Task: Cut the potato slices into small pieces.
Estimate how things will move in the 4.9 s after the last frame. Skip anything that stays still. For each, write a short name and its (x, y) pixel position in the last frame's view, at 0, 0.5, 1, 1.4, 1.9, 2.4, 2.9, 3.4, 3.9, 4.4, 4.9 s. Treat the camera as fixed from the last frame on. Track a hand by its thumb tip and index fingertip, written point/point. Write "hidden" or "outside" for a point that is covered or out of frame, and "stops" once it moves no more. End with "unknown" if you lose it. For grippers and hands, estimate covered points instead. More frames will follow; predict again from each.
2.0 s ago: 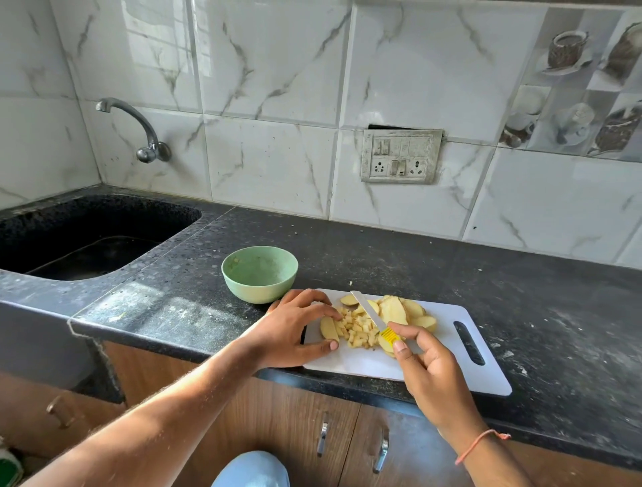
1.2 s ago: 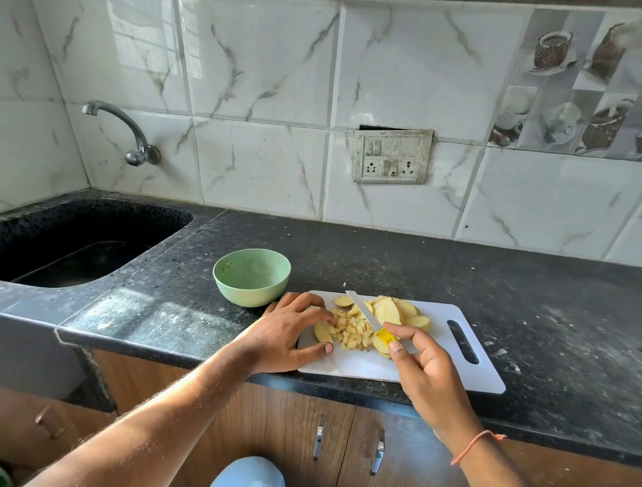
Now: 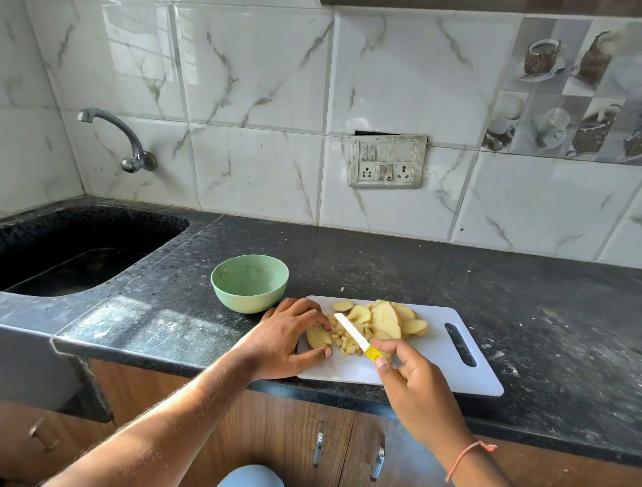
small knife with yellow handle: (364, 344) (356, 360) (351, 359) (351, 363) (350, 353) (347, 354) (334, 346) (321, 349) (318, 344) (328, 357) (350, 387)
left hand: (330, 350)/(330, 325) (331, 349)/(329, 325) (330, 349)/(326, 326) (328, 349)/(326, 327) (329, 350)/(326, 327) (320, 355)/(307, 325) (317, 352)/(303, 331) stops
right hand: (380, 358)/(370, 351) (367, 366)/(362, 348) (362, 369)/(356, 351) (357, 373)/(353, 354) (358, 368)/(352, 343) (355, 364)/(349, 345) (341, 359)/(336, 339) (330, 358)/(321, 334) (330, 354)/(321, 345) (340, 368)/(328, 352) (363, 411)/(358, 375)

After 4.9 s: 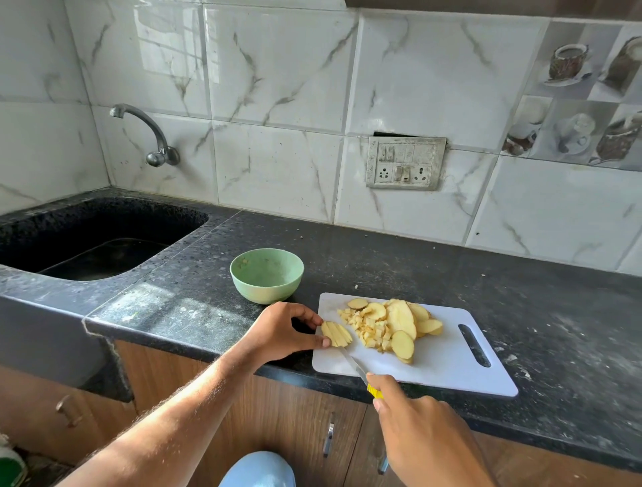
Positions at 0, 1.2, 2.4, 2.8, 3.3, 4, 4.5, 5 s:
small knife with yellow handle: (365, 380) (376, 358) (375, 333) (366, 345) (357, 338) (345, 344) (365, 352) (344, 344)
left hand: (330, 343)/(321, 326) (332, 344)/(326, 311) (336, 347)/(332, 326) (336, 344)/(326, 329) stops
right hand: (377, 403)/(373, 368) (387, 375)/(377, 353) (391, 347)/(382, 333) (375, 356)/(370, 340) (364, 349)/(358, 331) (359, 372)/(349, 349) (373, 366)/(366, 347) (356, 361)/(346, 339)

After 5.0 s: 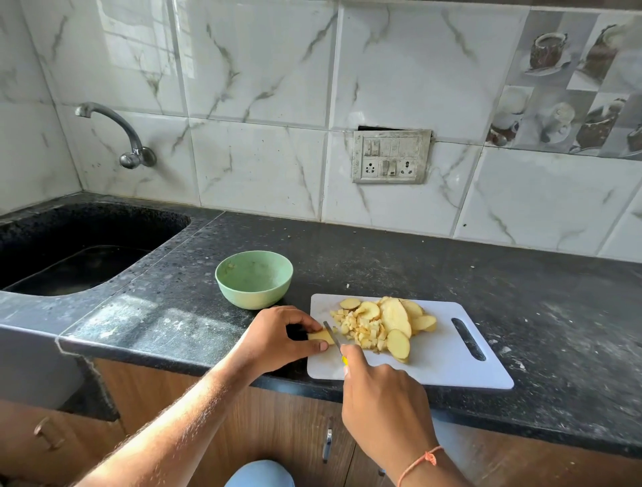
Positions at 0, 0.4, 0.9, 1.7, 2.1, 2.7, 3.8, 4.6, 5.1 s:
small knife with yellow handle: (339, 349) (336, 349) (353, 359) (331, 348) (347, 364) (347, 347) (339, 347) (326, 338) (334, 356)
right hand: (353, 366)/(341, 343) (353, 375)/(340, 352) (364, 377)/(355, 356) (343, 366)/(333, 352) (361, 384)/(351, 361) (359, 361)/(348, 334) (348, 357)/(344, 334) (342, 360)/(329, 330) (346, 372)/(337, 339)

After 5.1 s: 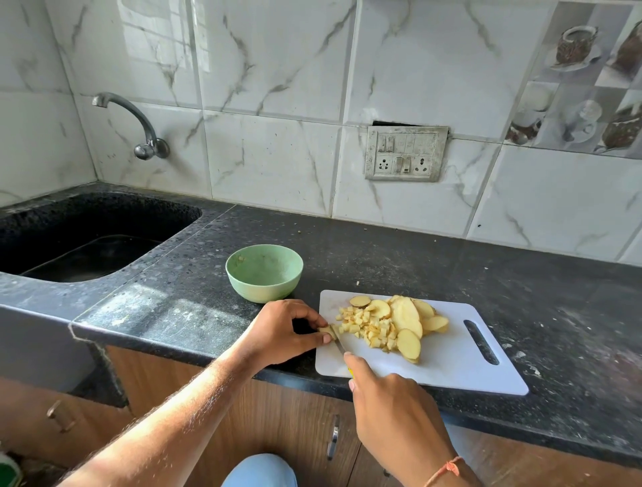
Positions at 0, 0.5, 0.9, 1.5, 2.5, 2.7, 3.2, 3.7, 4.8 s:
small knife with yellow handle: (343, 353) (357, 355) (352, 346) (339, 347) (351, 362) (377, 361) (440, 311) (457, 305) (462, 304)
left hand: (331, 337)/(326, 325) (331, 340)/(328, 326) (328, 341)/(321, 326) (326, 338)/(321, 330) (327, 339)/(326, 331) (328, 339)/(328, 330) (330, 335)/(328, 325) (368, 319)/(372, 314) (412, 337)/(413, 329)
right hand: (355, 371)/(347, 337) (368, 372)/(362, 331) (364, 356)/(357, 320) (357, 370)/(345, 329) (369, 390)/(355, 351) (391, 378)/(376, 343) (458, 327)/(446, 309) (473, 325)/(464, 306) (478, 325)/(469, 304)

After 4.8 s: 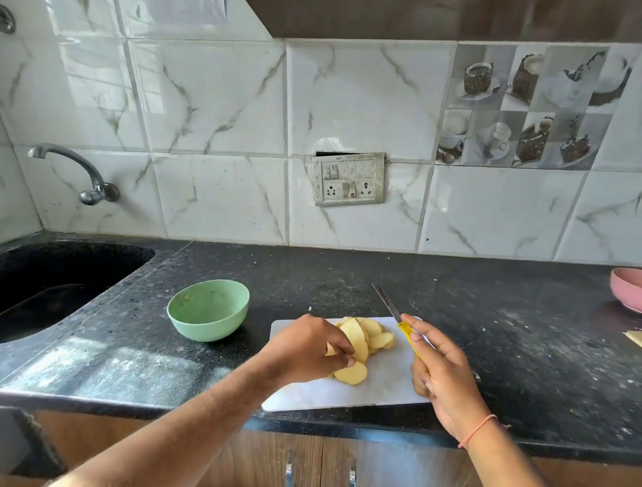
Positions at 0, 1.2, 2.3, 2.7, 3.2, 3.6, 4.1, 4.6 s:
small knife with yellow handle: (398, 318) (400, 319) (290, 371) (306, 372) (296, 366) (288, 368) (283, 360) (296, 387)
round potato slice: (351, 372) (341, 340) (271, 374) (278, 369) stops
left hand: (353, 358)/(356, 349) (334, 332)/(327, 347) (275, 393)/(269, 366) (280, 383)/(279, 350) (282, 378)/(277, 353) stops
right hand: (415, 337)/(405, 318) (415, 335)/(406, 318) (300, 378)/(289, 353) (320, 382)/(308, 351) (305, 369)/(300, 340) (298, 379)/(292, 345) (302, 386)/(287, 346) (316, 423)/(295, 370)

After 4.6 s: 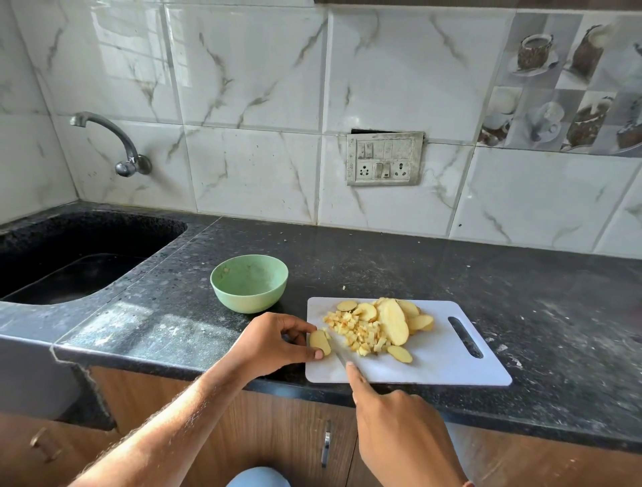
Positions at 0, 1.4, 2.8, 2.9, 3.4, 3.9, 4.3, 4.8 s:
small knife with yellow handle: (343, 360) (342, 370) (330, 373) (333, 374) (321, 342) (313, 338) (319, 360) (374, 328)
left hand: (324, 354)/(315, 331) (322, 356)/(311, 338) stops
right hand: (363, 396)/(342, 345) (362, 403)/(350, 343) (342, 420)/(331, 356) (349, 424)/(337, 354) (337, 375)/(325, 327) (336, 374)/(318, 327) (342, 408)/(325, 350) (386, 348)/(373, 315)

